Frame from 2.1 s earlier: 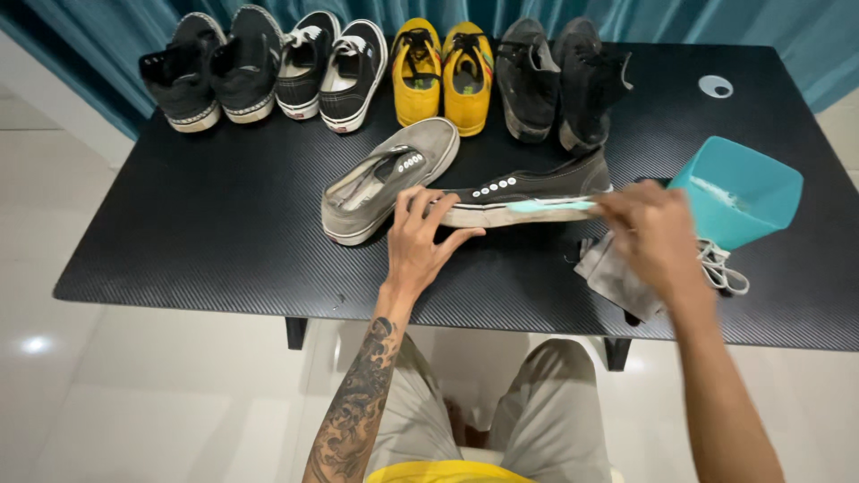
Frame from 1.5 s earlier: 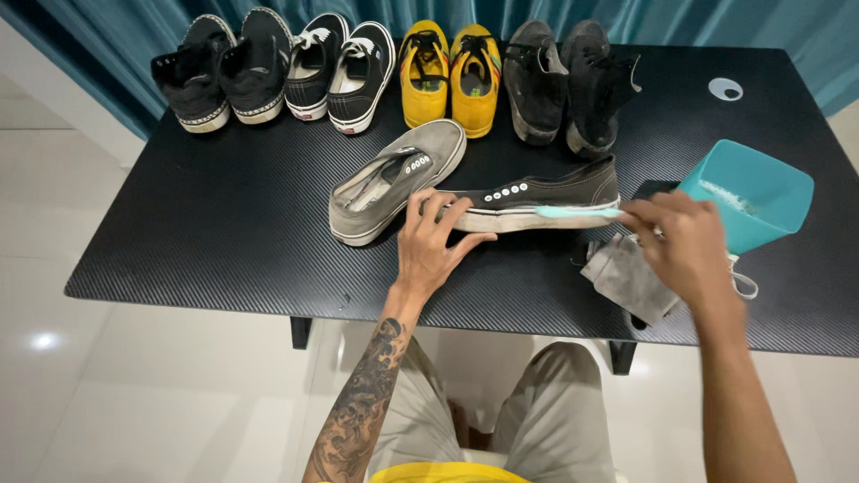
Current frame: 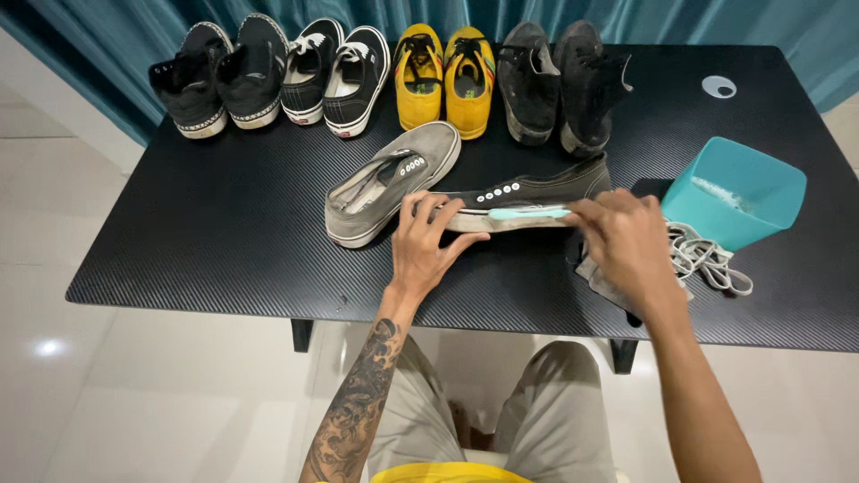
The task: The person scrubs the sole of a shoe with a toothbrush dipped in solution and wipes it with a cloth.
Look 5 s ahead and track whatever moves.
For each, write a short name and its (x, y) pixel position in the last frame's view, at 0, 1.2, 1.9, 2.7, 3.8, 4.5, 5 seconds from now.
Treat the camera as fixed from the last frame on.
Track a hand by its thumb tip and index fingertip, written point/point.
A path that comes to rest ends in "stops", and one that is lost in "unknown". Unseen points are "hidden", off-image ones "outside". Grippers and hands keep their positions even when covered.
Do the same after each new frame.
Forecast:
mint green toothbrush: (542, 212) (562, 213) (611, 215) (553, 215) (583, 215) (572, 215) (589, 216)
right hand: (569, 217)/(569, 213) (593, 220)/(592, 216) (640, 224)/(641, 217) (583, 221)/(578, 219) (611, 220)/(608, 215) (598, 222)/(596, 214) (617, 223)/(611, 215)

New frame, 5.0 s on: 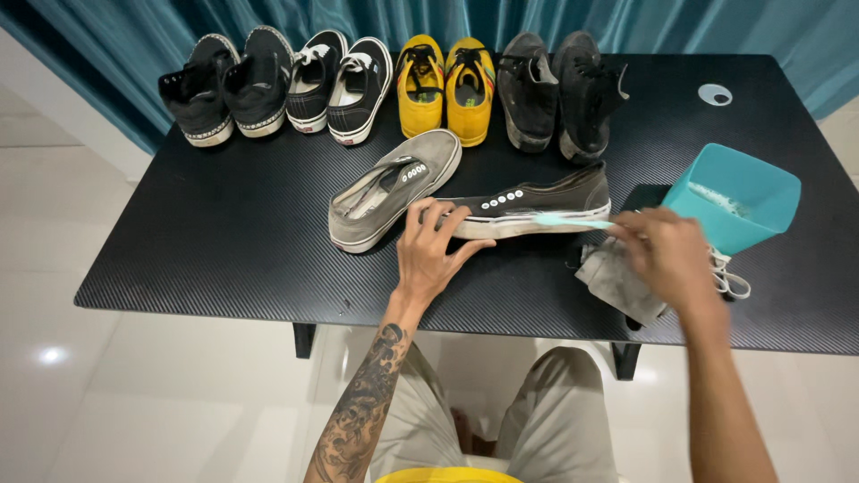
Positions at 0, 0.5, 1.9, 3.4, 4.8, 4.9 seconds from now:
mint green toothbrush: (587, 223) (593, 224) (588, 224) (588, 224) (557, 223) (585, 226)
right hand: (614, 230)/(608, 221) (618, 232)/(614, 228) (617, 231)/(611, 227) (614, 236)/(610, 229) (581, 229)/(583, 223) (612, 233)/(604, 230)

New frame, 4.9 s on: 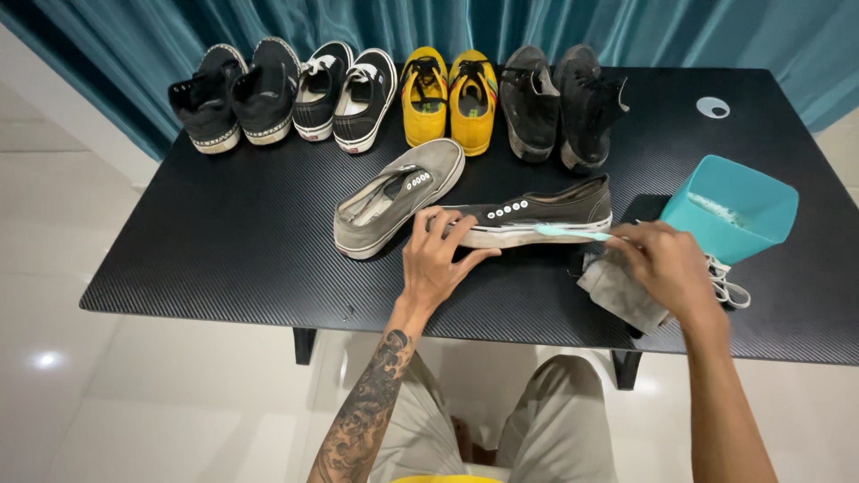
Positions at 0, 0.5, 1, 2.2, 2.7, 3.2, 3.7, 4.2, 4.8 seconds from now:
mint green toothbrush: (587, 235) (586, 235) (585, 237) (533, 236) (557, 232) (555, 233) (775, 203) (744, 218) (752, 224)
light gray cloth: (621, 290) (621, 290) (621, 290) (621, 290) (621, 290) (621, 290) (621, 290) (621, 290) (619, 267)
right hand: (614, 242)/(605, 239) (608, 247)/(606, 242) (610, 248)/(603, 243) (553, 244)/(551, 241) (577, 238)/(573, 239) (574, 236)/(579, 242) (812, 232)/(814, 235) (773, 224)/(775, 225) (633, 274)/(632, 262)

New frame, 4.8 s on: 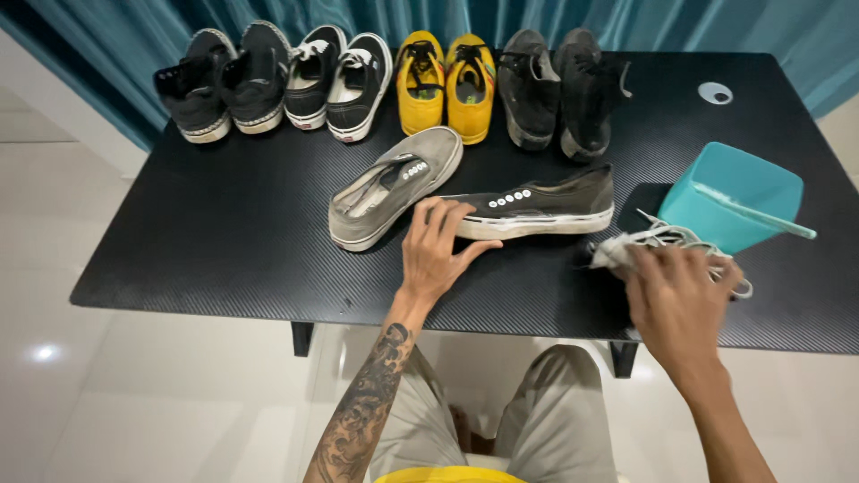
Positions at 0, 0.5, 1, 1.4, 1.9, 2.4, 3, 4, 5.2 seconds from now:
dark gray laceless canvas shoe: (532, 205) (531, 203) (529, 200) (522, 188) stops
light gray cloth: (620, 259) (494, 231) (512, 229) (569, 225) (521, 215) (583, 199) (580, 204) (617, 174) (540, 266)
left hand: (501, 240)/(469, 211) (481, 231)/(465, 211) (480, 237)/(465, 215) (483, 233)/(455, 213) stops
right hand: (634, 266)/(633, 253) (484, 251)/(480, 218) (523, 240)/(501, 225) (578, 239)/(559, 223) (530, 227)/(515, 211) (597, 208)/(580, 187) (587, 211)/(573, 193) (597, 184)/(616, 158) (536, 249)/(533, 226)

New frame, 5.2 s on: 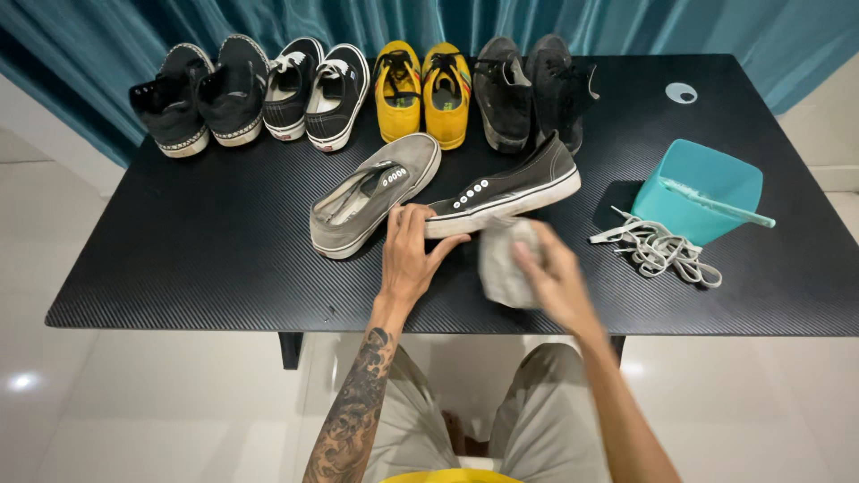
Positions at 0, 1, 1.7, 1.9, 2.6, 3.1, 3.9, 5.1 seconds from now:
dark gray laceless canvas shoe: (499, 193) (498, 226) (512, 220) (516, 214) stops
mint green toothbrush: (718, 205) (708, 196) (727, 190) (735, 187) (744, 204) (528, 262) (526, 241) (551, 234)
light gray cloth: (510, 262) (593, 249) stops
left hand: (465, 238)/(432, 223) (456, 280)/(428, 214) (484, 276)/(434, 232) stops
right hand: (512, 248)/(509, 225) (721, 191)/(716, 194) (740, 193)/(754, 201) (762, 198)/(770, 213) (765, 230)/(761, 215) (553, 271)/(545, 268) (550, 243)/(541, 245) (574, 236)/(567, 239)

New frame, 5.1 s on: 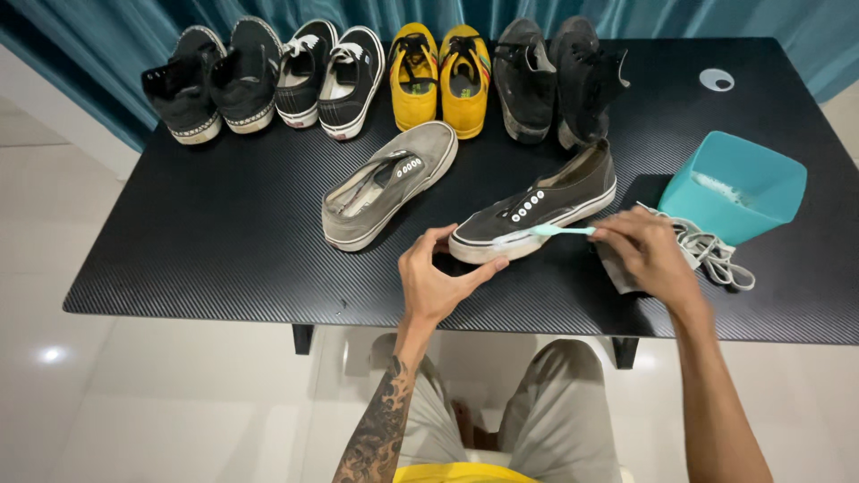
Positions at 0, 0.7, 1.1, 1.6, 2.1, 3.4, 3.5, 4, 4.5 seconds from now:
mint green toothbrush: (574, 231) (535, 240) (526, 247) (557, 242) (582, 233) (537, 245) (509, 246) (518, 247) (543, 244)
right hand: (598, 233)/(590, 235) (560, 239)/(551, 243) (554, 246)/(545, 247) (581, 246)/(573, 247) (603, 237)/(594, 239) (562, 245)/(557, 248) (529, 247)/(527, 247) (540, 247)/(532, 251) (567, 245)/(560, 246)

